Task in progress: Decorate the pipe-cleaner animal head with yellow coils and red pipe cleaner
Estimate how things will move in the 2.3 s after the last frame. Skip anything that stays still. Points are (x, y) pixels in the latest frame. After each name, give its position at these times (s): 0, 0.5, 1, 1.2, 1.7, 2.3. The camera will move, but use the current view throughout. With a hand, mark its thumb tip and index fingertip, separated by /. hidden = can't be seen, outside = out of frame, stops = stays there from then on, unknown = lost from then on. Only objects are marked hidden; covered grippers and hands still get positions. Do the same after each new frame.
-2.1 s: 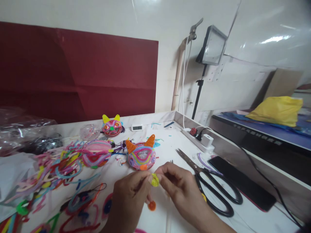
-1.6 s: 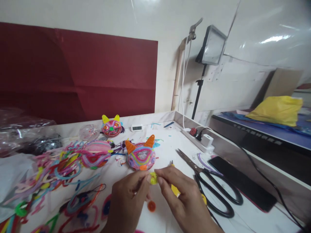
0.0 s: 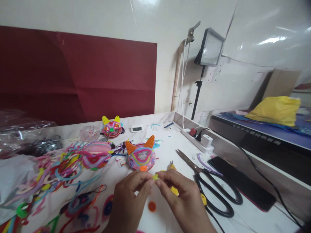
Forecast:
yellow pipe-cleaner coil: (155, 177) (157, 183) (159, 187) (158, 186) (157, 185) (155, 182)
left hand: (151, 179)/(155, 184) (151, 180)/(156, 183) (150, 183)/(157, 185) (150, 183)/(157, 184) (149, 182)/(155, 185) (149, 179)/(155, 178)
right hand: (158, 180)/(155, 184) (161, 177)/(156, 182) (164, 184)/(162, 192) (165, 186)/(162, 193) (161, 179)/(161, 189) (198, 184)/(193, 187)

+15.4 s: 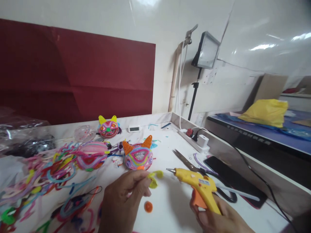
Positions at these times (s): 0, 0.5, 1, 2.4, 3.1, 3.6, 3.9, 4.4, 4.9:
yellow pipe-cleaner coil: (153, 182) (152, 182) (155, 185) (159, 188) (159, 190) (161, 193) (161, 195) (158, 193) (142, 172)
yellow hot glue gun: hidden (188, 189) (183, 188) (182, 195) stops
left hand: (146, 178)/(151, 179) (146, 178)/(150, 178) (148, 179)/(153, 180) (152, 183)/(158, 190) (152, 186)/(157, 195) (155, 188)/(159, 201) (154, 191)/(156, 202) (152, 188)/(154, 197) (138, 169)/(140, 173)

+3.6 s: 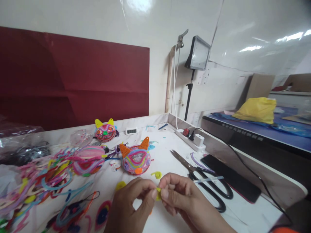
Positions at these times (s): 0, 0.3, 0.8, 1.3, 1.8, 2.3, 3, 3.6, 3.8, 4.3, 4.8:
yellow pipe-cleaner coil: (158, 194) (158, 196) (155, 194) (139, 174) (132, 169) (130, 170) (134, 171) (136, 173) (139, 175) (142, 178) (144, 177)
yellow pipe-cleaner coil with tail: (157, 175) (157, 175) (157, 175) (157, 175) (157, 175) (157, 175) (157, 175) (157, 175) (155, 175) (155, 189) (158, 192)
small yellow pipe-cleaner disc: hidden hidden hidden (122, 222) (122, 222) (135, 209) (151, 194) stops
left hand: (152, 189)/(157, 202) (151, 193)/(154, 203) (150, 189)/(152, 198) (135, 171)/(137, 175) (127, 167)/(129, 170) (124, 166)/(127, 167) (130, 168)/(131, 172) (133, 169)/(134, 173) (135, 171)/(137, 175) (140, 174)/(141, 178) (141, 173)/(142, 177)
right hand: (159, 192)/(159, 194) (160, 196)/(159, 193) (157, 192)/(157, 180) (155, 188)/(163, 195) (148, 199)/(144, 209) (125, 222)/(120, 225) (157, 187)/(153, 194) (155, 173)/(158, 173) (155, 173)/(159, 176) (153, 187)/(159, 189) (157, 191)/(161, 194)

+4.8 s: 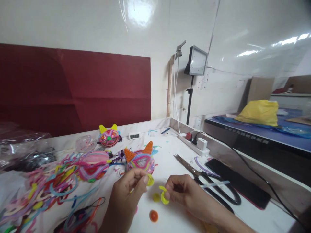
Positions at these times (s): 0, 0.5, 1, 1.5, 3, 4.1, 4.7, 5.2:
yellow pipe-cleaner coil: (150, 181) (151, 182) (155, 187) (159, 192) (157, 182) (156, 184) (156, 187) (149, 211)
yellow pipe-cleaner coil with tail: (164, 197) (166, 203) (168, 219) (168, 219) (168, 219) (168, 219) (168, 219) (169, 226)
left hand: (147, 176)/(148, 180) (148, 177)/(149, 181) (152, 182)/(153, 190) (156, 186)/(157, 194) (158, 186)/(156, 196) (155, 184)/(154, 198) (152, 186)/(152, 199) (144, 207)/(143, 225)
right hand: (163, 196)/(168, 199) (166, 202)/(169, 205) (165, 191)/(162, 187) (162, 188)/(165, 195) (159, 177)/(161, 189) (162, 180)/(159, 190) (174, 198)/(169, 203) (176, 218)/(172, 228)

